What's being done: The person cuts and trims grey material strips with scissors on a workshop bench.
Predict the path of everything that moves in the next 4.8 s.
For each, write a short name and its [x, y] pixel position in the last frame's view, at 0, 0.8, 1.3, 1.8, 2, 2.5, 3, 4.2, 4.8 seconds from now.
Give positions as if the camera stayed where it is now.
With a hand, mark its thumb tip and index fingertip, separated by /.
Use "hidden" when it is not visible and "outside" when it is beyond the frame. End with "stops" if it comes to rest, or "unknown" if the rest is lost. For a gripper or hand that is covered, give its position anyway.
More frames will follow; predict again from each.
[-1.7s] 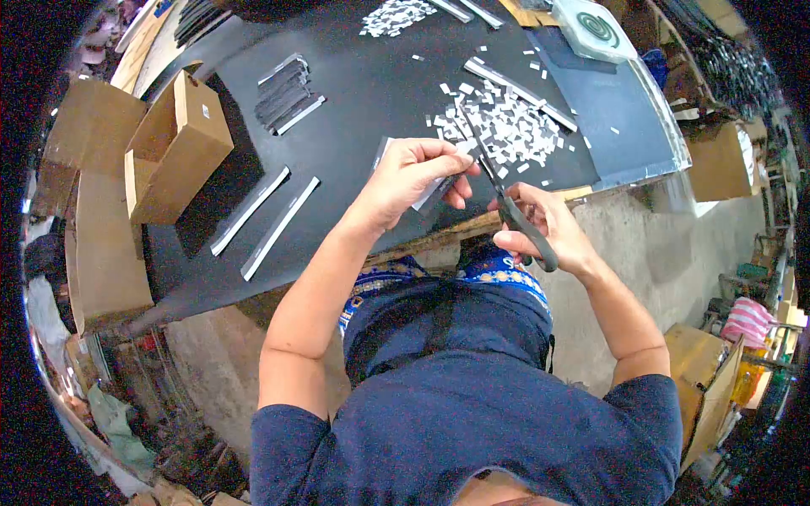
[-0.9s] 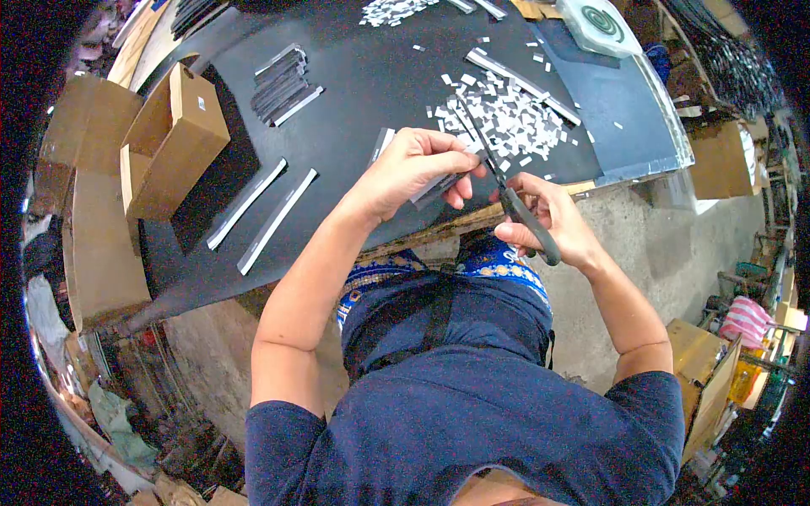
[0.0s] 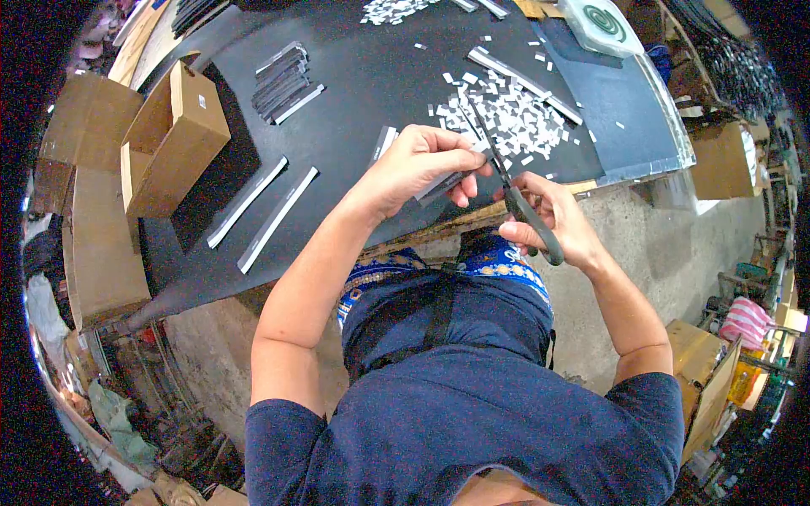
black-handled scissors: [508, 183] [507, 179] [508, 177] [495, 132] [487, 144] [476, 151] stops
bunch of short grey strips: [445, 180] [446, 176] [447, 168] [415, 164] [391, 173] [371, 164] [380, 172] [378, 177] [380, 184]
left hand: [481, 160]/[484, 173] [481, 155]/[483, 169] [478, 147]/[481, 163] [414, 133]/[436, 138] [382, 146]/[405, 145] [348, 149]/[369, 131] [347, 158]/[367, 140] [362, 165]/[382, 149] [364, 169]/[384, 154]
right hand: [498, 233]/[501, 198] [496, 224]/[502, 196] [496, 215]/[502, 200] [505, 169]/[532, 138] [510, 170]/[520, 144] [399, 200]/[402, 169] [406, 194]/[405, 170] [415, 187]/[413, 178] [423, 181]/[424, 176]

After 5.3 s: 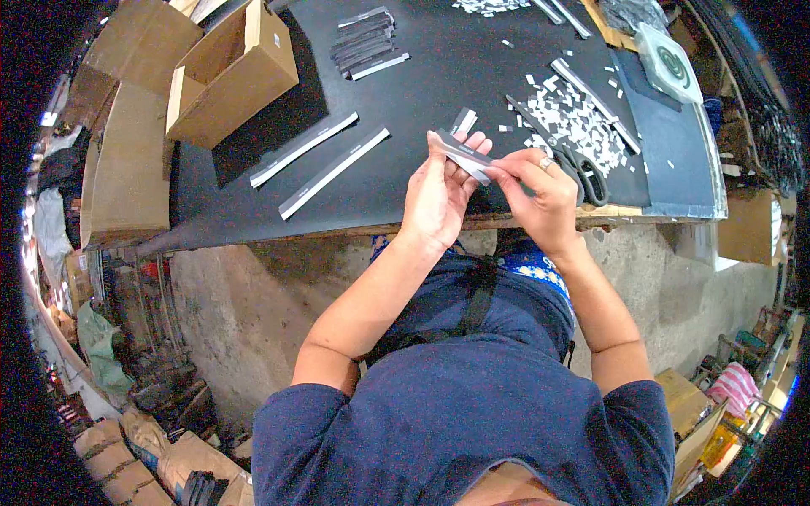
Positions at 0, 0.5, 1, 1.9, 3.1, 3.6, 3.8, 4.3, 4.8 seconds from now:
bunch of short grey strips: [461, 161] [382, 154] [400, 153] [453, 136] [455, 128] [435, 119] [387, 69] [380, 64] [379, 59]
single short grey strip: [467, 151] [486, 186] stops
bunch of short grey strips: [461, 126] [461, 126] [461, 126] [456, 133] [455, 128] [435, 119] [387, 69] [381, 64] [379, 59]
left hand: [430, 133]/[468, 131] [368, 137]/[381, 125] [388, 143]/[405, 127] [458, 158]/[429, 140] [438, 140]/[441, 122] [423, 119]/[428, 108] [386, 70]/[385, 63] [377, 65]/[376, 59] [375, 64]/[372, 56]
right hand: [495, 173]/[500, 167] [504, 186]/[507, 168] [433, 158]/[428, 146] [467, 133]/[446, 115] [474, 132]/[460, 77] [493, 131]/[487, 81] [514, 147]/[507, 103] [526, 170]/[514, 135] [523, 170]/[509, 140]

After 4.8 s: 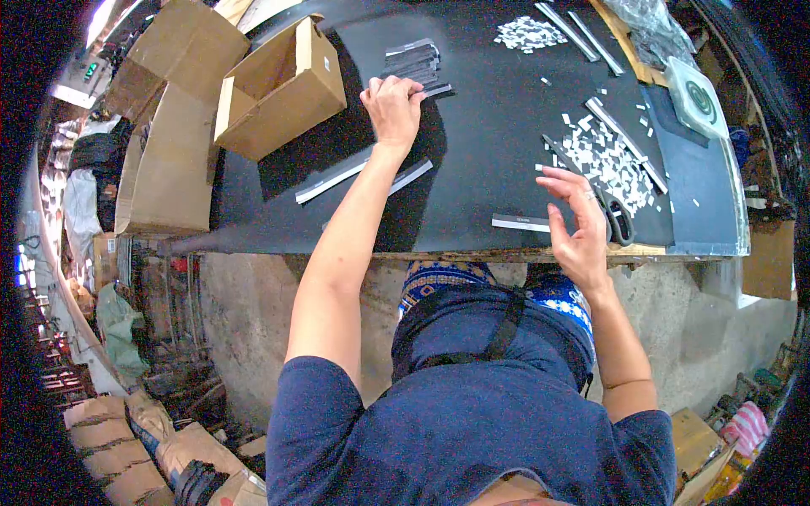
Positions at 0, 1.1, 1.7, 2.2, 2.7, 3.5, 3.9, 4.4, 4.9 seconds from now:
bunch of long grey strips: [386, 191] [378, 198] [426, 195] [431, 192] [429, 192] [428, 193] [439, 189] stops
left hand: [421, 96]/[418, 88] [398, 187]/[383, 179] [451, 184]/[448, 175] [458, 182]/[455, 176] [458, 182]/[455, 176] [454, 184]/[454, 177] [449, 191]/[451, 177] [456, 191]/[458, 180] [456, 188]/[457, 180]
right hand: [555, 210]/[543, 182] [484, 201]/[479, 190] [502, 176]/[518, 132] [496, 185]/[512, 125] [491, 188]/[498, 125] [481, 175]/[474, 170] [498, 174]/[491, 171] [499, 177]/[493, 171] [532, 227]/[536, 218]

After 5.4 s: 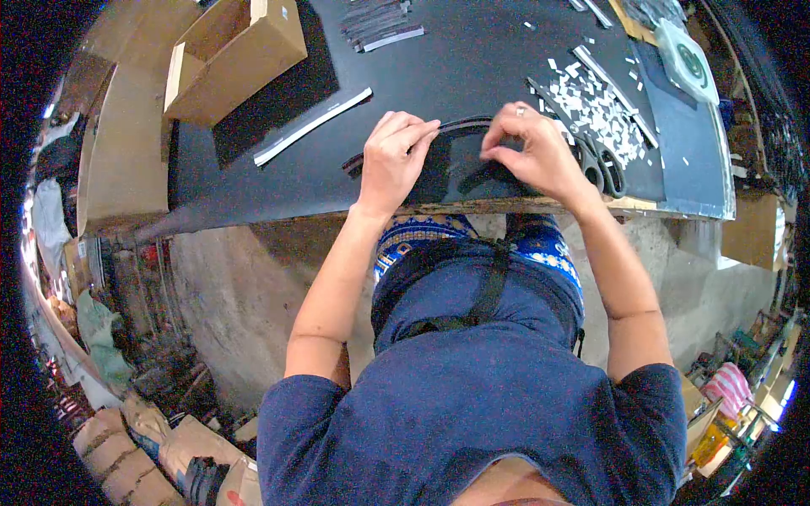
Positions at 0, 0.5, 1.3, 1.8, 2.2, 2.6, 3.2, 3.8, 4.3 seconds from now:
single short grey strip: [489, 167] [463, 128] [462, 127] [456, 125] [456, 126] [459, 125] [476, 133] [484, 134] [476, 147]
bunch of long grey strips: [418, 132] [416, 134] [416, 134] [415, 133] [417, 135] [420, 136] [437, 150] [448, 143] [433, 155]
left hand: [433, 134]/[435, 123] [431, 133]/[435, 123] [431, 133]/[435, 123] [437, 137]/[436, 122] [437, 140]/[442, 123] [431, 138]/[442, 123] [448, 146]/[457, 132] [449, 143]/[461, 131] [447, 157]/[463, 128]
right hand: [491, 156]/[495, 150] [466, 128]/[467, 122] [466, 126]/[470, 118] [466, 125]/[464, 118] [470, 123]/[465, 116] [470, 123]/[465, 116] [497, 124]/[488, 120] [508, 123]/[491, 116] [496, 138]/[485, 130]

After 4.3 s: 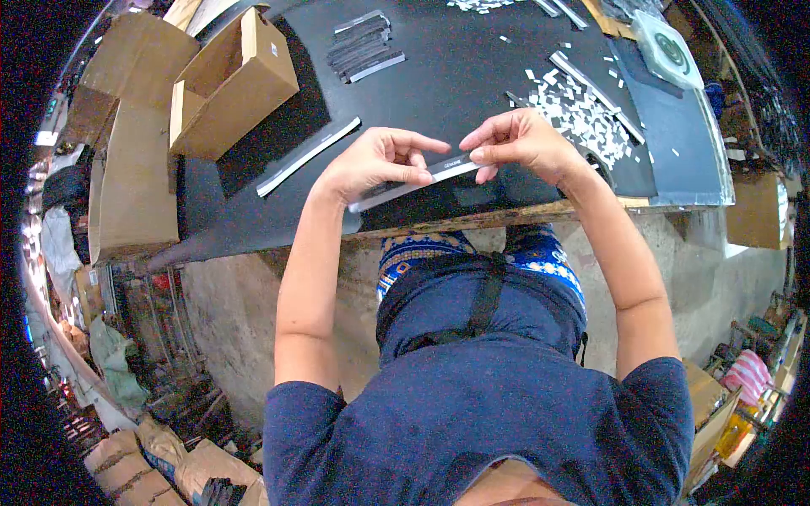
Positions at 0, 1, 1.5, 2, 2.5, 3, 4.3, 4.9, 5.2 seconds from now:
black-handled scissors: [559, 152] [562, 145] [583, 145] [555, 161] [552, 156] [552, 155] [558, 159] [560, 85] [562, 77]
single short grey strip: [454, 166] [479, 144] [490, 133] [500, 128] [500, 132] [502, 132] [507, 134] hidden hidden
bunch of long grey strips: [418, 177] [452, 155] [462, 145] [471, 142] [471, 144] [472, 143] [477, 144] [482, 157] [486, 152]
left hand: [430, 177]/[444, 149] [483, 137]/[484, 143] [497, 125]/[495, 130] [509, 119]/[507, 126] [512, 122]/[509, 129] [512, 121]/[511, 128] [519, 124]/[517, 131] [524, 135]/[523, 137] [504, 139]/[509, 124]
right hand: [475, 155]/[465, 148] [580, 175]/[585, 141] [578, 170]/[575, 147] [548, 194]/[548, 173] [545, 186]/[545, 170] [549, 184]/[545, 168] [552, 194]/[552, 172] [543, 122]/[549, 97] [548, 118]/[551, 93]

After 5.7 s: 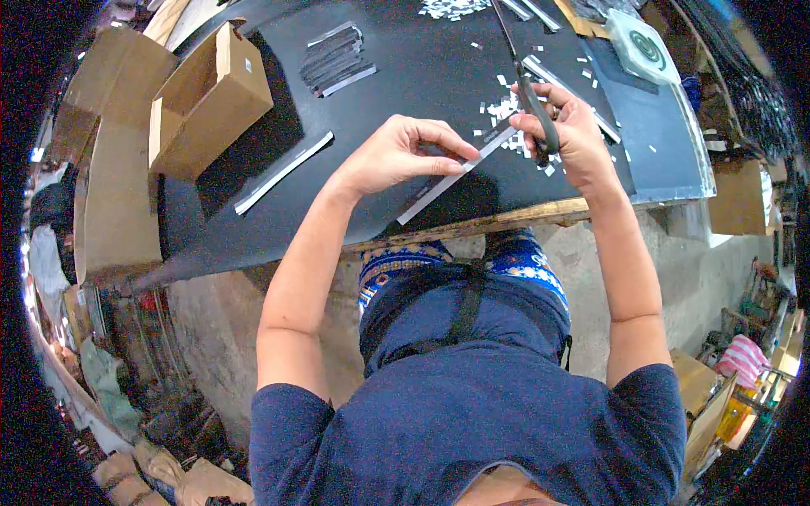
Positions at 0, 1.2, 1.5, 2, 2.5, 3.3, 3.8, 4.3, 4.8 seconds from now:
black-handled scissors: [524, 83] [510, 215] [505, 210] [504, 209] [501, 209] [496, 147] [467, 155] stops
bunch of long grey strips: [458, 172] [444, 167] [443, 167] [443, 167] [441, 171] [369, 175] [373, 176] [371, 169] [364, 156]
left hand: [460, 173]/[473, 158] [447, 170]/[463, 150] [446, 171]/[462, 150] [448, 170]/[463, 151] [446, 176]/[462, 155] [372, 182]/[386, 153] [376, 183]/[391, 157] [370, 177]/[385, 153] [363, 161]/[376, 139]
right hand: [512, 117]/[514, 91] [522, 264]/[517, 232] [518, 261]/[511, 226] [517, 261]/[511, 225] [510, 255]/[510, 229] [514, 181]/[532, 157] [453, 138]/[445, 120] [422, 121]/[403, 103] [415, 116]/[401, 101]

